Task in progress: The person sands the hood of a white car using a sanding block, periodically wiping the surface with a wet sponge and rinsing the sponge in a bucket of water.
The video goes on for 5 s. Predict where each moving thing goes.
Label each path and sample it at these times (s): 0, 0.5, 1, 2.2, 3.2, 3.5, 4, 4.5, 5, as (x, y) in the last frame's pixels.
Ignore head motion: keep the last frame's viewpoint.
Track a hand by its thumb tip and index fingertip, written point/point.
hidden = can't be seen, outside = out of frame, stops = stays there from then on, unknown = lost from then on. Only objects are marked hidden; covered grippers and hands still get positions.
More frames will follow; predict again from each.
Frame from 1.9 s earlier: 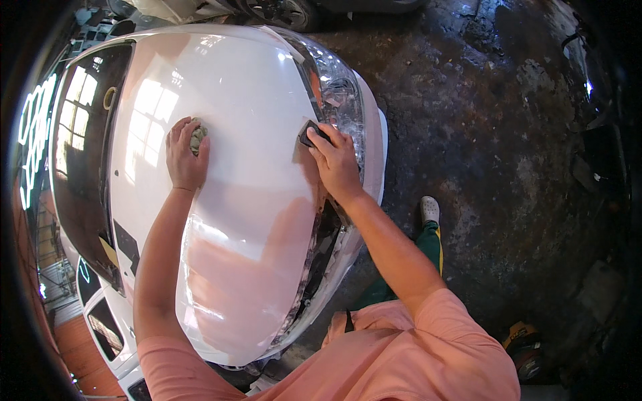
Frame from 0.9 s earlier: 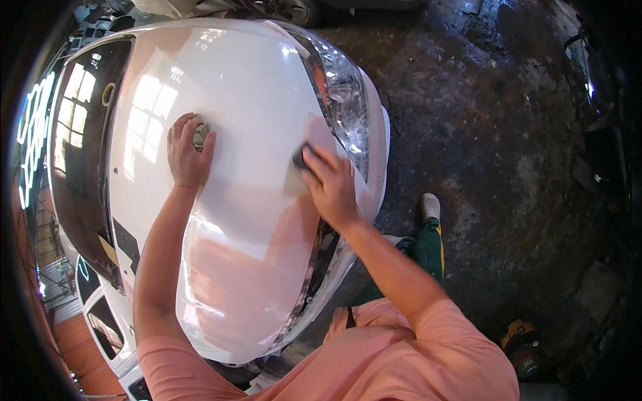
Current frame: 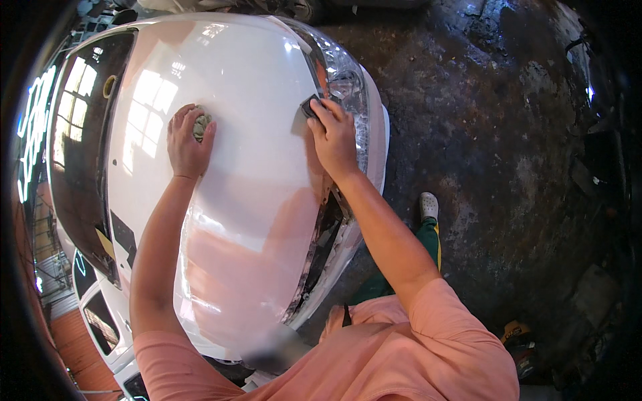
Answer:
green wiping sponge cloth: (200, 126) (198, 128) (212, 157) (204, 156) (205, 156) (208, 149) (205, 157) (206, 154) (208, 146)
sanding block with black sandpaper: (314, 107) (319, 161) (335, 177) (324, 172) (293, 153) (305, 111) (294, 169) (316, 167) (322, 123)
left hand: (208, 126)/(200, 114) (204, 124)/(195, 119) (228, 149)/(220, 141) (215, 143)/(207, 134) (214, 144)/(207, 136) (216, 142)/(209, 133) (214, 146)/(207, 138) (215, 142)/(208, 133) (216, 139)/(208, 130)
right hand: (308, 137)/(308, 114) (318, 175)/(318, 156) (332, 179)/(331, 161) (325, 176)/(322, 158) (298, 167)/(297, 148) (300, 137)/(299, 114) (297, 177)/(296, 158) (318, 171)/(317, 151) (319, 143)/(322, 124)

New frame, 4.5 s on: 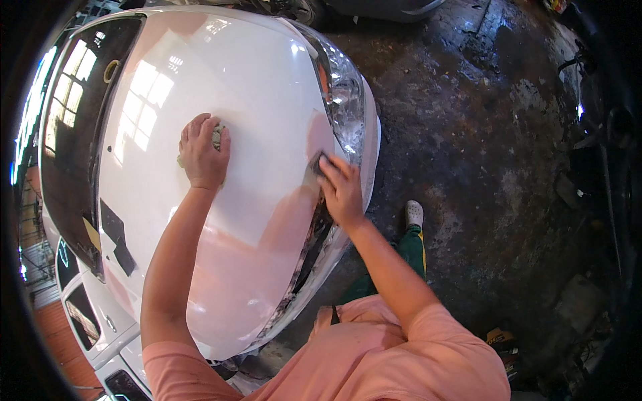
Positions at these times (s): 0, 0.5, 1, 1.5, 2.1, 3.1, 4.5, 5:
green wiping sponge cloth: (211, 139) (215, 132) (213, 136) (224, 107) (310, 200) (171, 202) stops
sanding block with black sandpaper: (321, 163) (331, 122) (321, 137) (323, 172) (503, 252) hidden (300, 364) (279, 389)
left hand: (224, 128)/(218, 118) (225, 125)/(219, 115) (221, 129)/(216, 115) (240, 100)/(233, 87) (335, 222)/(335, 216) (293, 212)/(250, 211) (313, 364)/(308, 355) (285, 388)/(284, 385)
right hand: (323, 167)/(324, 148) (326, 141)/(331, 122) (317, 157)/(319, 138) (326, 187)/(323, 167) (498, 257)/(501, 247) (505, 240)/(508, 231) (303, 375)/(290, 367) (286, 392)/(278, 391)

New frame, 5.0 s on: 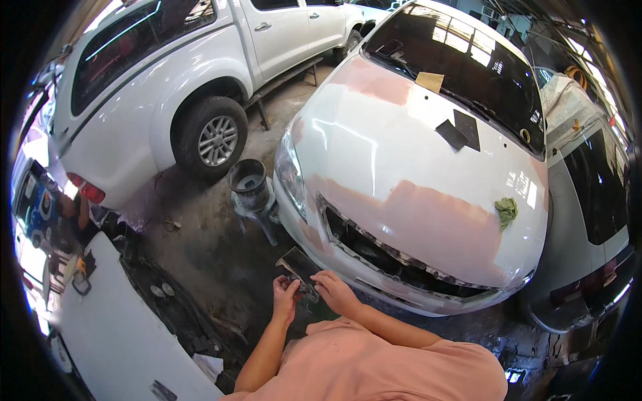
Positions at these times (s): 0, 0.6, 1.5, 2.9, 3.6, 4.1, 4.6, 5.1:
green wiping sponge cloth: (506, 211) (506, 211) (506, 211) (506, 211) (506, 211) (504, 215) (428, 197) (317, 176)
sanding block with black sandpaper: (300, 275) (309, 194) (348, 162) (357, 169) (403, 192) (513, 213) (444, 192) (333, 165)
left hand: (297, 281)/(288, 276) (311, 214)/(304, 199) (339, 153)/(345, 161) (353, 162)/(358, 162) (374, 187)/(378, 184) (317, 198)/(316, 203) (271, 46)/(290, 78) (194, 128)/(201, 143)
right hand: (316, 288)/(313, 277) (313, 204)/(313, 195) (344, 170)/(359, 161) (361, 173)/(379, 170) (397, 192)/(413, 193) (523, 206)/(516, 206) (512, 199)/(507, 202) (336, 152)/(334, 154)

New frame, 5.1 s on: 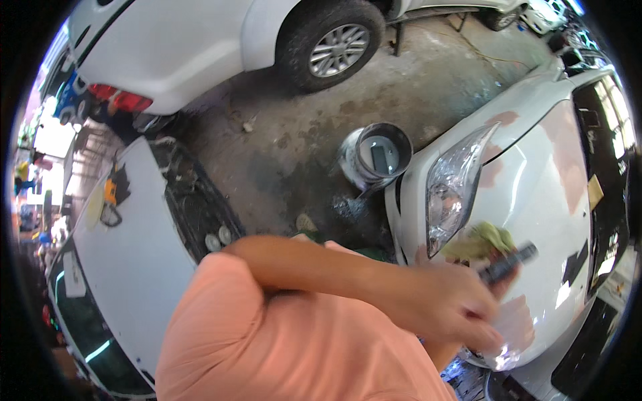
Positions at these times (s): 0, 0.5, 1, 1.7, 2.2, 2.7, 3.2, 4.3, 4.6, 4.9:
green wiping sponge cloth: (480, 244) (378, 142) (378, 141) (377, 140) (376, 136) (498, 121) (609, 144) (580, 146) (579, 167) (585, 156)
sanding block with black sandpaper: (505, 265) (392, 153) (371, 168) (373, 158) (364, 157) (496, 156) (618, 172) (570, 188) (581, 208) (573, 186)
left hand: (479, 346)/(460, 329) (245, 170)/(250, 176) (270, 101)/(271, 108) (371, 50)/(369, 54) (410, 47)/(408, 49) (453, 81)/(451, 88) (544, 114)/(544, 122) (566, 149)/(574, 158) (568, 169)/(573, 175) (575, 160)/(579, 166)
right hand: (518, 262)/(511, 247) (396, 145)/(391, 151) (375, 156)/(372, 170) (382, 153)/(372, 160) (376, 156)/(368, 159) (511, 164)/(503, 166) (625, 169)/(617, 174) (566, 187)/(570, 195) (576, 200)/(579, 206) (569, 183)/(573, 186)

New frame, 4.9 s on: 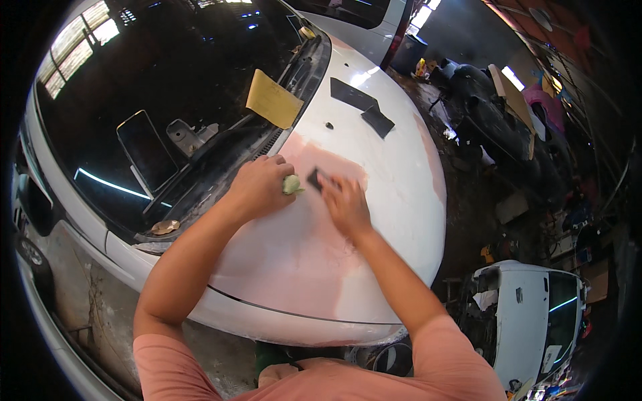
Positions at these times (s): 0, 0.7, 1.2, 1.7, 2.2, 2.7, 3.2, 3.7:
green wiping sponge cloth: (291, 184) (290, 206) (297, 223) (300, 204) (291, 206) (282, 210) (294, 210) (296, 212)
sanding block with black sandpaper: (320, 181) (313, 207) (306, 186) (314, 144) (310, 161) (306, 201) (326, 167) (334, 149)
left hand: (286, 196)/(286, 180) (288, 219)/(287, 204) (289, 234)/(291, 218) (285, 219)/(288, 201) (285, 220)/(285, 205) (278, 221)/(279, 205) (290, 221)/(292, 203) (290, 221)/(295, 204)
right hand: (321, 194)/(316, 179) (308, 211)/(301, 195) (312, 193)/(307, 179) (315, 160)/(311, 148) (317, 173)/(314, 159) (314, 206)/(307, 191) (331, 180)/(327, 166) (333, 164)/(332, 153)

